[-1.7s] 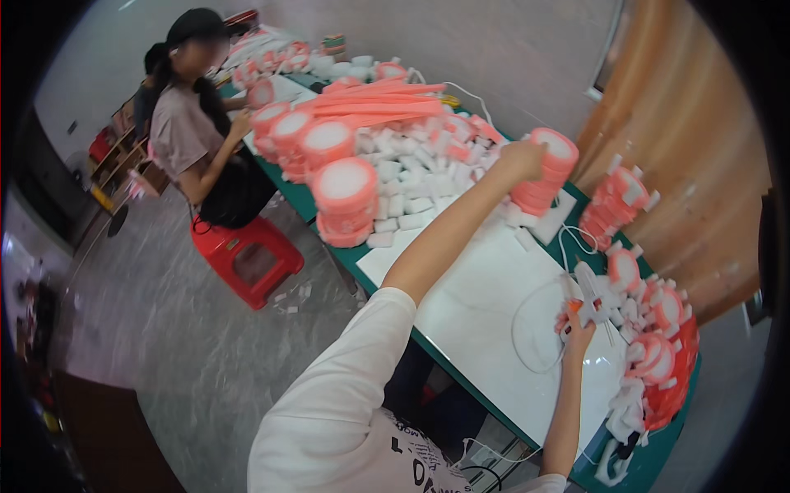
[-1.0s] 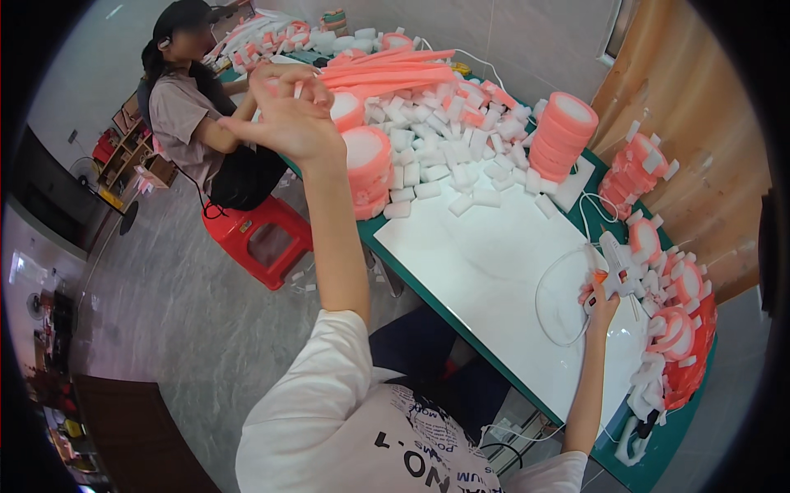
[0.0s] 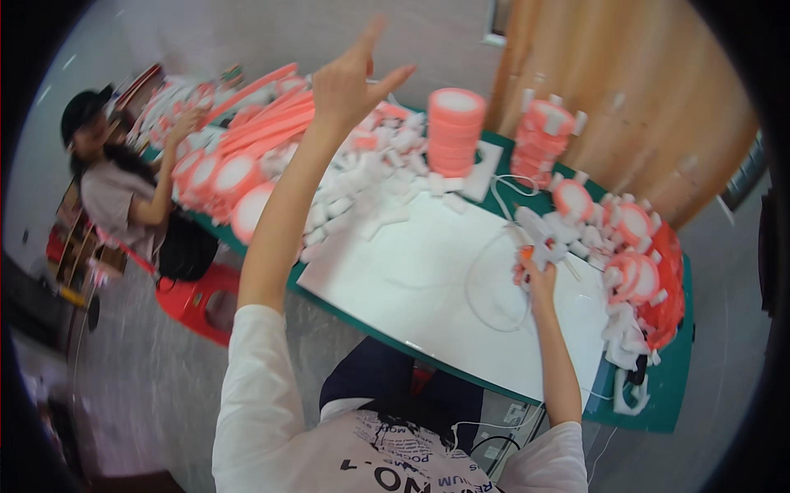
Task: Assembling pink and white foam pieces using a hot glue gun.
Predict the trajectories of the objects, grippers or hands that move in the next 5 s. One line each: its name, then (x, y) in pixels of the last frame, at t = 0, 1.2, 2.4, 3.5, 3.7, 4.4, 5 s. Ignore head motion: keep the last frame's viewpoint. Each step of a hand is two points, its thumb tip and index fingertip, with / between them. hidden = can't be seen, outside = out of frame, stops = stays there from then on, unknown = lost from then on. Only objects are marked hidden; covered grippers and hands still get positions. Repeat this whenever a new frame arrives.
white hot glue gun: (542, 234) (533, 236) (561, 237) (552, 243) (548, 244) (547, 252) (566, 251)
pink-rimmed white foam disc: (457, 102) (469, 177) (486, 247) (493, 253) (491, 259) (494, 257) (493, 267)
left hand: (409, 67)/(359, 13) (462, 195)/(470, 153) (474, 235)/(476, 218) (481, 243)/(482, 238) (477, 249)/(481, 243) (482, 253)/(486, 240) (488, 261)/(495, 249)
right hand: (522, 257)/(522, 252) (518, 256)/(518, 251) (532, 259)/(545, 246) (513, 264)/(531, 254) (511, 270)/(528, 257) (510, 271)/(526, 262) (525, 268)/(540, 260)

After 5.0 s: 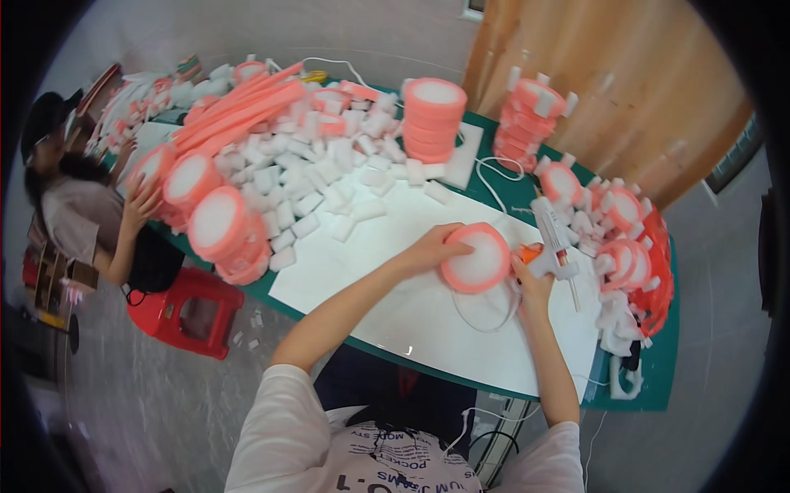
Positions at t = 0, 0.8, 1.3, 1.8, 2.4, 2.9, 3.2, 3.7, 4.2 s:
white hot glue gun: (553, 237) (527, 229) (528, 234) (539, 225) (530, 233) (500, 244) stops
pink-rimmed white foam disc: (475, 258) (459, 257) (458, 261) (462, 262) (435, 198) (445, 214) stops
left hand: (470, 252)/(475, 237) (461, 250)/(471, 224) (461, 253)/(469, 229) (465, 253)/(474, 232) (436, 210)/(431, 184) (442, 224)/(447, 201) (441, 226)/(447, 204) (444, 225)/(447, 204) (446, 221)/(444, 199)
right hand: (511, 256)/(526, 246) (496, 256)/(508, 244) (496, 258)/(508, 247) (508, 245)/(514, 235) (512, 253)/(509, 245) (489, 267)/(487, 263) (488, 269)/(490, 267) stops

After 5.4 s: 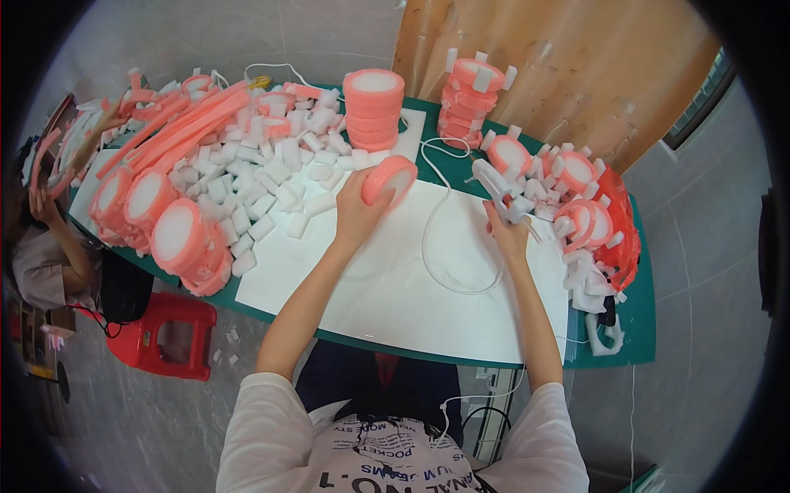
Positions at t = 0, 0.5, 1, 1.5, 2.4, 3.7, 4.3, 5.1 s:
white hot glue gun: (497, 187) (493, 168) (484, 173) stops
pink-rimmed white foam disc: (389, 182) (418, 213) (420, 214) (411, 232) (375, 221) (376, 223) (381, 234) (398, 251)
small white foam block: (320, 205) (320, 205) (320, 205) (358, 199) (425, 192) (411, 205) (408, 202) (396, 207)
left hand: (391, 191)/(380, 170) (415, 205)/(408, 194) (419, 202)/(411, 191) (412, 231)/(410, 203) (385, 234)/(379, 190) (387, 246)/(386, 193) (398, 247)/(376, 199) (406, 242)/(375, 222)
right hand: (486, 207)/(488, 212) (479, 184)/(492, 181) (435, 226)/(434, 207) (327, 213)/(320, 201) (428, 204)/(425, 177) (410, 210)/(403, 196) (410, 212)/(405, 196) (405, 209)/(399, 205)

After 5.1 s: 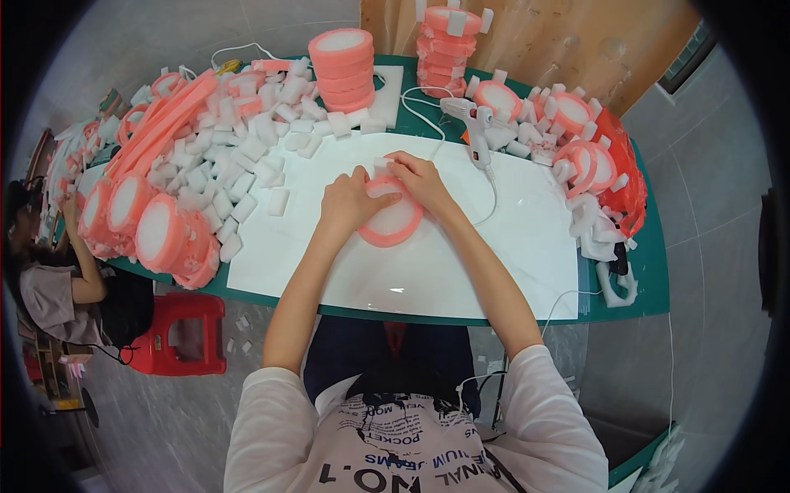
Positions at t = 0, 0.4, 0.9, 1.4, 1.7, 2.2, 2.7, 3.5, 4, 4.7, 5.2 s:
left hand: (395, 202)/(362, 186) (398, 199)/(374, 167) (400, 201)/(389, 160) (399, 202)/(391, 155) (394, 192)/(390, 158) (374, 161)/(373, 172) (380, 163)/(377, 171) (377, 165)/(376, 170) (378, 165)/(376, 170) (380, 165)/(377, 172) (379, 165)/(373, 176)

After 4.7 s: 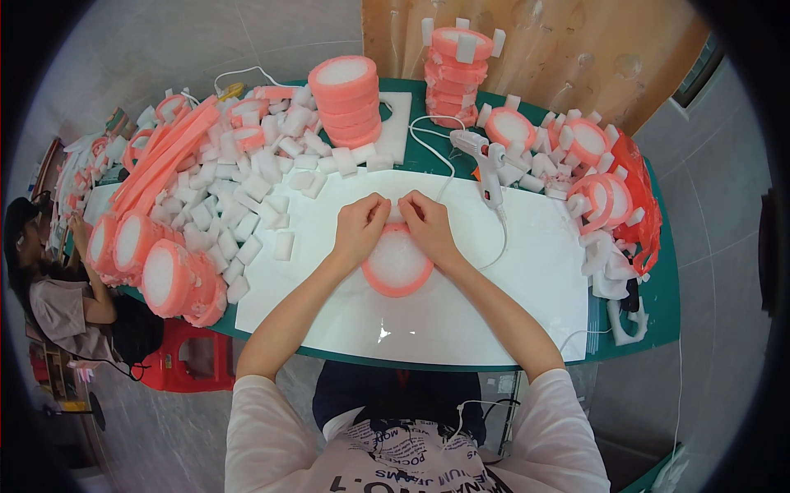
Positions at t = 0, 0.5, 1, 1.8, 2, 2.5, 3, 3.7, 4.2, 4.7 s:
left hand: (387, 204)/(384, 211) (386, 205)/(381, 215) (388, 207)/(382, 215) (389, 206)/(355, 179) (389, 207)/(360, 184) (389, 204)/(390, 205) (410, 247)/(398, 208) (419, 243)/(399, 206) stops

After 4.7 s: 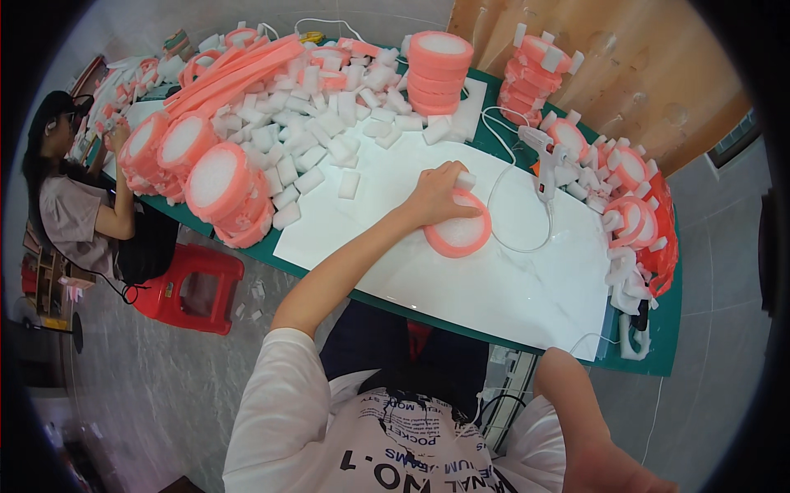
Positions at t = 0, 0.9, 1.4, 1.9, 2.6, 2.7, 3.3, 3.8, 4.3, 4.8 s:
left hand: (476, 215)/(466, 177) (468, 211)/(465, 172) (449, 212)/(459, 172) (448, 214)/(456, 177) (445, 206)/(452, 175) stops

